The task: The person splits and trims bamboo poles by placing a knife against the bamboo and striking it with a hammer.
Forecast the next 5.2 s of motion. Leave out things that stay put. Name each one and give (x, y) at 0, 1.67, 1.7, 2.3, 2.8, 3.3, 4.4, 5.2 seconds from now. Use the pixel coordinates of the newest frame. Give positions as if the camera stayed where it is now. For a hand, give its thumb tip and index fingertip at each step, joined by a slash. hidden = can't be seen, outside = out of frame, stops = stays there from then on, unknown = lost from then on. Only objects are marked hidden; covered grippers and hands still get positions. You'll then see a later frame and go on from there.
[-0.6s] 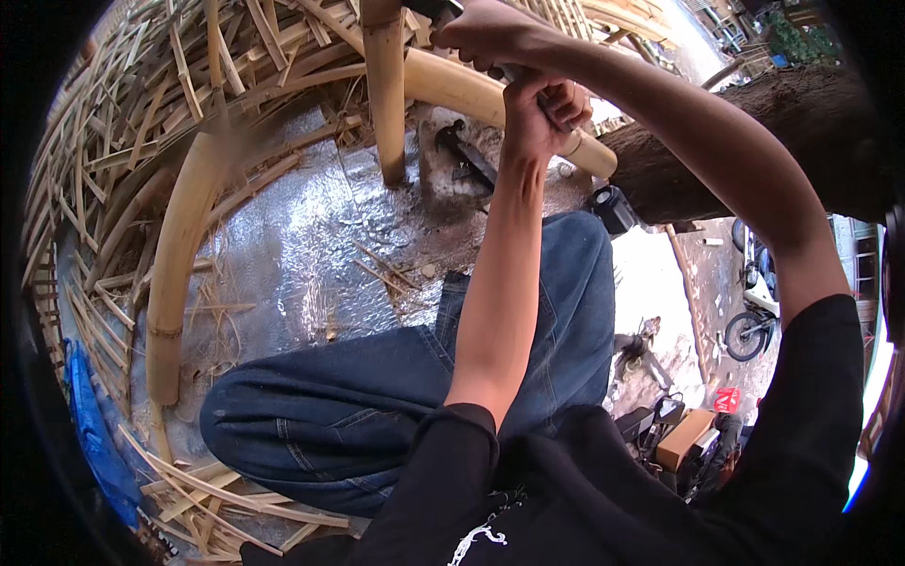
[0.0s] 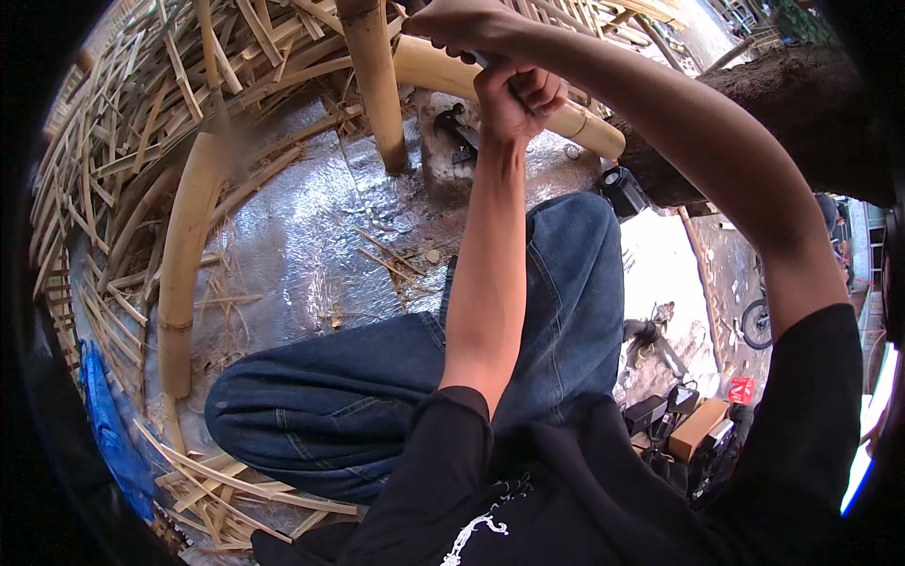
metal-handled knife: (481, 58) (488, 169) (481, 170) (284, 390) (326, 445) (338, 215) (268, 284) (289, 303)
split bamboo half-pole: (373, 64) (438, 106) (433, 107) (293, 336) (314, 394) (368, 124) (281, 190) (294, 189)
black claw hammer: (460, 137) (460, 137) (460, 137) (460, 137) (460, 137) (460, 137) (465, 140) (527, 172)
left hand: (522, 56)/(513, 86) (575, 305)/(547, 296) (560, 312)/(532, 303) (325, 447)/(307, 423) (306, 475)/(282, 454) (332, 341)/(320, 334) (303, 435)/(268, 428) (309, 437)/(272, 425)
right hand: (406, 21)/(433, 37) (473, 208)/(472, 239) (457, 213)/(459, 243) (299, 450)/(289, 400) (336, 473)/(322, 436) (339, 281)/(320, 252) (460, 160)/(485, 139) (525, 176)/(508, 192)

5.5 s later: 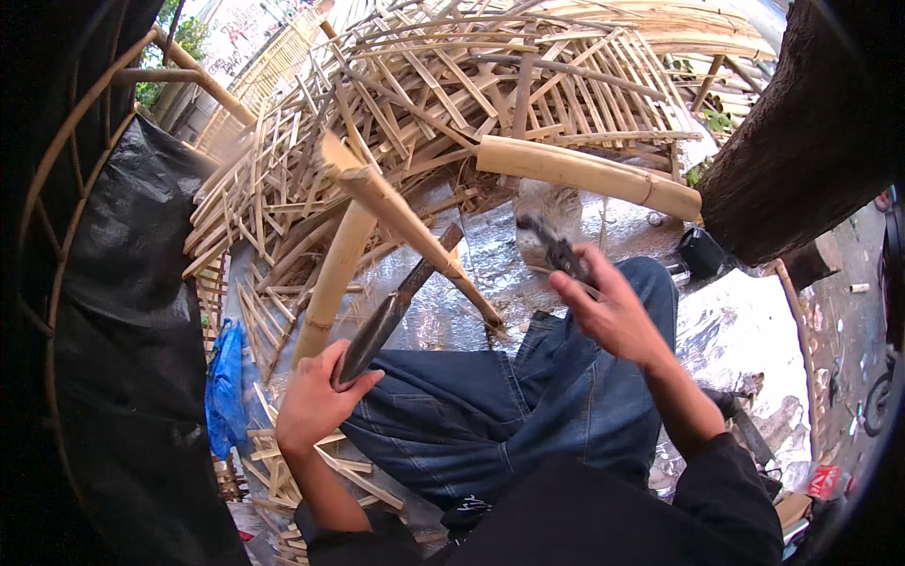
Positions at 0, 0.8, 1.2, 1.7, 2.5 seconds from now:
metal-handled knife: (399, 300) (380, 287) (412, 298) (413, 285) (389, 298)
split bamboo half-pole: (417, 238) (405, 233) (443, 233) (455, 232) (412, 242)
black claw hammer: (561, 256) (749, 173) (558, 218) (561, 261) (505, 238)
left hand: (378, 374)/(352, 361) (355, 350)/(335, 347) (368, 356)/(349, 355) (355, 352)/(350, 342) (334, 365)/(330, 343)
right hand: (556, 278)/(559, 268) (738, 199)/(704, 165) (570, 251)/(557, 243) (594, 273)/(597, 273) (516, 274)/(529, 284)

